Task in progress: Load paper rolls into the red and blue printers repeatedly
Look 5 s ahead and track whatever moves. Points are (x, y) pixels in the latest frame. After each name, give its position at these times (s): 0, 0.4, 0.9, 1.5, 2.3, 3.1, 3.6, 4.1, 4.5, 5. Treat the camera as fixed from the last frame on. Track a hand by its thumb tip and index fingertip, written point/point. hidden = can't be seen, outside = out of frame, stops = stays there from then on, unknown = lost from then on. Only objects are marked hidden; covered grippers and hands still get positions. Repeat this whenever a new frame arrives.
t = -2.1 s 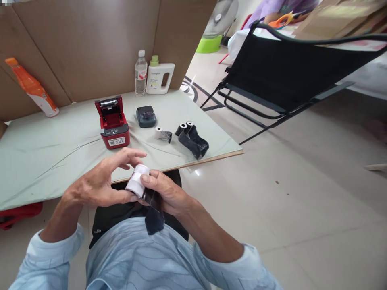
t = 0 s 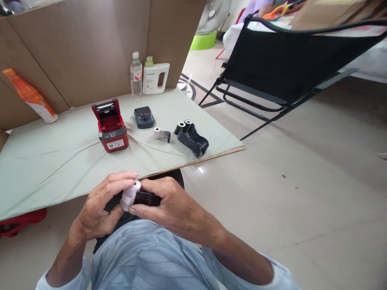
white paper roll with long black tail: (131, 196) (129, 195) (137, 202) (136, 208) (136, 189) (120, 156) (106, 129) (111, 129) (111, 135) (109, 138)
left hand: (129, 204)/(136, 186) (130, 203)/(132, 199) (133, 207)/(137, 210) (133, 203)/(151, 193) (138, 202)/(139, 175) (115, 167)/(125, 154) (99, 134)/(105, 127) (103, 133)/(109, 129) (100, 132)/(106, 130) (94, 123)/(95, 112)
right hand: (128, 208)/(131, 205) (137, 202)/(138, 212) (132, 207)/(137, 205) (131, 203)/(130, 204) (136, 189)/(135, 195) (120, 157)/(118, 162) (108, 146)/(108, 140) (116, 136)/(117, 131) (114, 135)/(116, 131) (115, 149)/(114, 145)

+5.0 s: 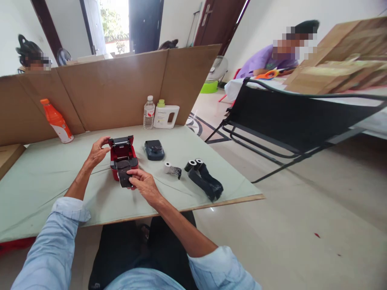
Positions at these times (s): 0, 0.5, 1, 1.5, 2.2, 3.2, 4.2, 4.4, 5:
red printer with black lid: (123, 160) (124, 162) (124, 162) (122, 162) (115, 162) (89, 167) (88, 163) stops
left hand: (110, 149)/(112, 138) (116, 172)/(116, 156) (116, 174)/(115, 158) (115, 175)/(115, 159) (110, 175)/(107, 156) (88, 179)/(71, 164) (103, 194)/(101, 189) (136, 203)/(139, 191) (151, 165)/(148, 144)
right hand: (128, 178)/(127, 173) (130, 185)/(130, 177) (131, 174)/(134, 156) (128, 173)/(131, 157) (118, 180)/(121, 156) (99, 183)/(100, 164) (218, 168)/(216, 159) (221, 177)/(224, 169) (230, 184)/(231, 176)

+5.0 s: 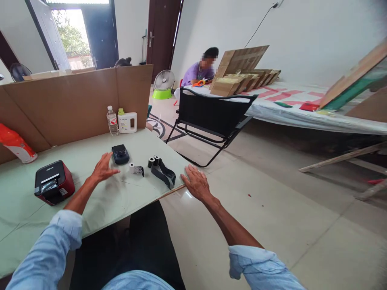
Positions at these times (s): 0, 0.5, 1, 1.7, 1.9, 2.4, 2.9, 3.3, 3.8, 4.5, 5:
small dark blue printer: (120, 154) (122, 153) (117, 149) (102, 174) (103, 174) (101, 174) (100, 172) (100, 171) (101, 171) (103, 174) (104, 175)
left hand: (119, 172)/(114, 153) (123, 164)/(118, 142) (119, 161)/(113, 140) (106, 186)/(96, 163) (106, 185)/(96, 167) (102, 182)/(97, 171) (99, 178)/(95, 169) (90, 169)/(92, 169) (92, 169)/(93, 163) (96, 173)/(96, 165) (95, 176)/(96, 165)
right hand: (183, 175)/(184, 168) (184, 176)/(184, 169) (183, 175)/(183, 169) (111, 172)/(111, 162) (109, 174)/(111, 165) (101, 185)/(106, 167) (101, 183)/(104, 164) (100, 184)/(104, 164) (100, 183)/(104, 164) (105, 186)/(107, 166) (106, 186)/(108, 167)

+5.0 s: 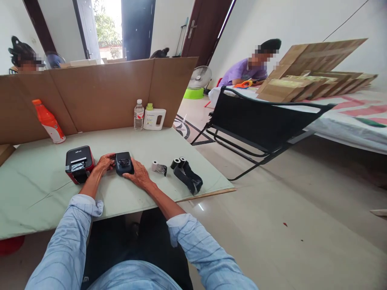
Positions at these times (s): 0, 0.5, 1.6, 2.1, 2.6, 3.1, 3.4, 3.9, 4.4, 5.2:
white paper roll with short mottled tail: (157, 167) (157, 167) (157, 167) (157, 167) (157, 167) (157, 167) (157, 167) (157, 167) (158, 163) (158, 157)
thin black paper roll: hidden hidden hidden hidden (123, 156) (124, 156) (125, 155) (137, 168) (146, 167) (158, 175)
left hand: (115, 163)/(117, 153) (115, 163)/(116, 153) (115, 164)/(120, 155) (123, 154)/(122, 152) (124, 156)/(122, 149) (122, 148)/(122, 148) (125, 145)/(123, 148) (136, 165)/(136, 167) (141, 171)/(143, 169) (144, 168)/(148, 165)
right hand: (124, 174)/(129, 157) (124, 174)/(128, 157) (123, 174)/(128, 156) (124, 174)/(128, 156) (123, 173)/(128, 156) (123, 173)/(128, 155) (123, 170)/(128, 154) (136, 168)/(134, 170) (160, 163)/(160, 155) (161, 155)/(161, 160)

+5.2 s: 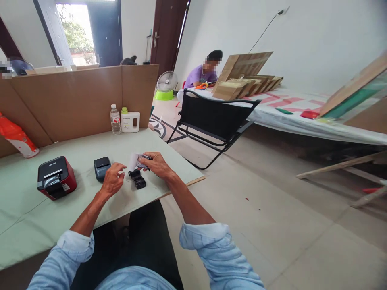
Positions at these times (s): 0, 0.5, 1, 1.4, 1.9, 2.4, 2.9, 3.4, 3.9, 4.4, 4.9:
white paper roll with short mottled tail: (135, 161) (112, 176) (111, 179) (112, 186) (110, 186) (118, 196) (120, 200) (117, 198) (119, 197) (120, 198) (122, 197)
left hand: (124, 174)/(128, 170) (114, 179)/(109, 168) (110, 185)/(110, 172) (109, 192)/(113, 179) (106, 196)/(109, 177) (112, 208)/(121, 187) (120, 212)/(121, 180) (114, 208)/(118, 177) (117, 206)/(113, 175) (120, 209)/(111, 174) (115, 205)/(127, 181)
right hand: (136, 159)/(138, 164) (114, 175)/(115, 177) (109, 182)/(112, 181) (109, 187)/(112, 188) (108, 199)/(106, 192) (120, 198)/(112, 200) (123, 198)/(114, 198) (124, 202)/(114, 202) (118, 198)/(110, 196) (122, 200)/(111, 199) (114, 203)/(116, 201)

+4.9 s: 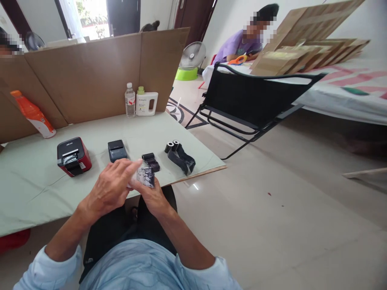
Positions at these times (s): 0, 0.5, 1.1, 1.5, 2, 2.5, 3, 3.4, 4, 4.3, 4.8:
white paper roll with short mottled tail: (135, 176) (134, 182) (139, 178) (139, 178) (138, 179) (139, 177) (131, 169) (130, 170) (130, 177) (138, 179) (130, 180)
left hand: (129, 183)/(142, 161) (132, 188)/(135, 157) (126, 180)/(144, 163) (126, 180)/(143, 164) (126, 179)/(145, 163) (126, 180)/(143, 162) (132, 181)/(123, 151) (134, 179)/(122, 155) (128, 186)/(135, 158) (122, 179)/(140, 166) (132, 191)/(128, 158)
right hand: (129, 180)/(130, 180) (134, 183)/(126, 183) (127, 179)/(133, 185) (125, 181)/(132, 186) (124, 181)/(136, 188) (123, 179)/(132, 184) (134, 165)/(124, 174) (133, 166)/(125, 172) (129, 177)/(123, 176) (121, 178)/(132, 186) (133, 178)/(123, 177)

